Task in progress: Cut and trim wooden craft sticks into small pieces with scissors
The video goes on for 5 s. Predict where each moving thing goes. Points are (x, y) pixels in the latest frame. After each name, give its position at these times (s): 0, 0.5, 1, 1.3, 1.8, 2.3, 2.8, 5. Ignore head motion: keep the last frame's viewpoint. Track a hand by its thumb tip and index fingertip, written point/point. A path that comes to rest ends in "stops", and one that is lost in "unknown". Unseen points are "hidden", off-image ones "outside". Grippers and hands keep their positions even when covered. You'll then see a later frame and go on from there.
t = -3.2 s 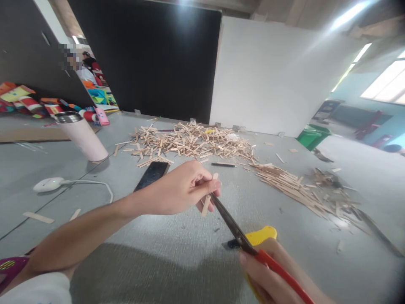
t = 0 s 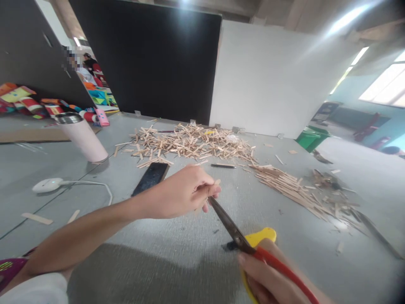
red and yellow scissors: (246, 245) (252, 240) (269, 216) (275, 217) (269, 222) (264, 226) (263, 229) hidden
flat wooden craft stick: (211, 191) (211, 190) (224, 190) (237, 217) (237, 225) (235, 228) (235, 229) (220, 186)
left hand: (224, 191)/(212, 209) (226, 195)/(230, 196) (225, 193)/(229, 203) (236, 217)/(235, 237) (238, 225)/(229, 245) (231, 228)/(223, 248) (231, 229)/(222, 250) (222, 196)/(227, 200)
right hand: (240, 253)/(259, 286) (253, 244)/(263, 283) (256, 216)/(259, 251) (252, 216)/(254, 240) (248, 222)/(250, 243) (246, 228)/(249, 249) (243, 231)/(250, 252) unknown

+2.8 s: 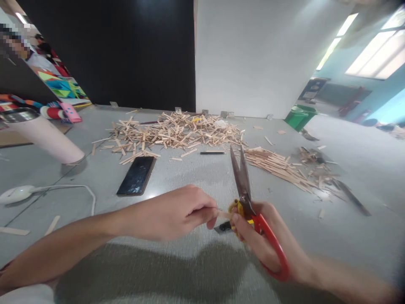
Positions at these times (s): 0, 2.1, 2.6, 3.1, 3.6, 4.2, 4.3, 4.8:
red and yellow scissors: (249, 209) hidden (246, 224) (244, 220) (242, 216) (246, 210) (247, 210) (241, 207)
flat wooden craft stick: (221, 214) (198, 173) (197, 175) (197, 168) (197, 173) (201, 163) (202, 162) (201, 166)
left hand: (217, 214)/(209, 235) (201, 184)/(207, 187) (195, 186)/(207, 185) (197, 178)/(206, 180) (191, 180)/(205, 184) (201, 169)/(210, 171) (204, 167)/(211, 169) (201, 176)/(210, 175)

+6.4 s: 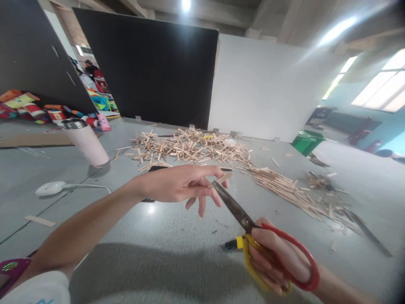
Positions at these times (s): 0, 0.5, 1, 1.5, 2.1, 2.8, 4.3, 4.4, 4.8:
red and yellow scissors: (250, 226) (246, 224) (251, 219) (266, 211) (261, 207) (263, 214) (263, 245) (263, 243) (261, 239)
flat wooden craft stick: (216, 182) (214, 183) (209, 174) (235, 217) (238, 226) (233, 234) (226, 191) stops
left hand: (218, 189)/(226, 190) (214, 184)/(219, 189) (209, 177)/(210, 182) (231, 215)/(234, 227) (238, 228)/(238, 234) (244, 228)/(236, 235) (234, 200)/(227, 199) (234, 199)/(227, 199) (227, 199)/(226, 198)
right hand: (247, 226)/(269, 269) (248, 222)/(271, 267) (257, 215)/(260, 260) (245, 216)/(251, 248) (246, 219)/(253, 242) (247, 222)/(256, 254) (260, 246)/(276, 288) (259, 244)/(274, 284) (257, 239)/(287, 288)

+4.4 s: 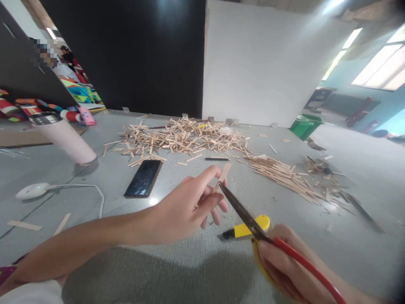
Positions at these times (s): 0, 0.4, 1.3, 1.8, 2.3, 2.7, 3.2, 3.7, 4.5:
red and yellow scissors: (260, 235) (259, 229) (256, 227) (250, 229) (249, 224) (250, 226) (250, 229) (247, 227) (238, 217)
flat wooden craft stick: (220, 183) (218, 183) (216, 186) (209, 194) (211, 191) (217, 190) (218, 193) (217, 194) (217, 188)
left hand: (228, 192)/(221, 192) (221, 192)/(220, 191) (218, 195)/(220, 195) (228, 188)/(223, 208) (226, 180)/(231, 195) (227, 200)/(237, 198) (224, 208)/(232, 206) (220, 206)/(229, 204) (217, 200)/(219, 192)
right hand: (256, 238)/(272, 274) (254, 231)/(285, 276) (249, 232)/(288, 278) (247, 229)/(279, 268) (254, 226)/(267, 264) (254, 227)/(267, 265) (251, 232)/(273, 270) (242, 229)/(273, 270) (236, 214)/(254, 249)

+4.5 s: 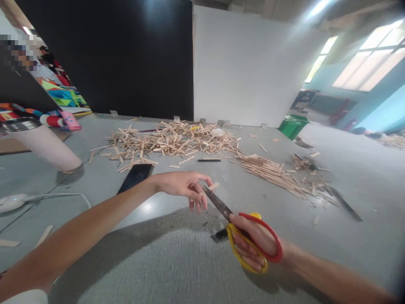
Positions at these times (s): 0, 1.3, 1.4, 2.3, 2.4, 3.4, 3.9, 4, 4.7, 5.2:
red and yellow scissors: (230, 216) (235, 222) (232, 213) (246, 225) (246, 233) (248, 232) (250, 232) (252, 229) (247, 231) (245, 230)
flat wooden craft stick: (208, 189) (214, 196) (217, 189) (208, 182) (209, 186) (209, 186) (207, 184) (206, 179) (207, 184) (207, 186)
left hand: (208, 201)/(210, 193) (217, 207)/(218, 202) (219, 202)/(222, 195) (213, 190)/(213, 187) (212, 196)/(212, 193) (208, 195)/(208, 194) (206, 189)/(208, 191) (207, 186)/(208, 186) (210, 193)/(213, 187) (210, 193)/(213, 187)
right hand: (227, 213)/(246, 247) (236, 212)/(246, 259) (233, 205)/(244, 248) (250, 218)/(252, 268) (249, 229)/(260, 279) unknown

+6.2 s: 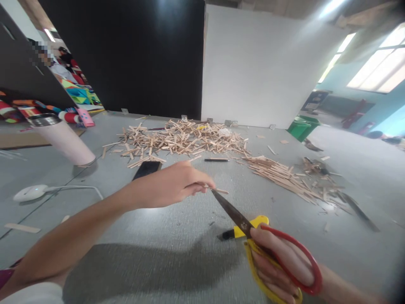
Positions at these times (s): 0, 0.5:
left hand: (207, 187)/(218, 196) (205, 194)/(201, 210)
right hand: (247, 226)/(274, 275) (236, 235)/(255, 259)

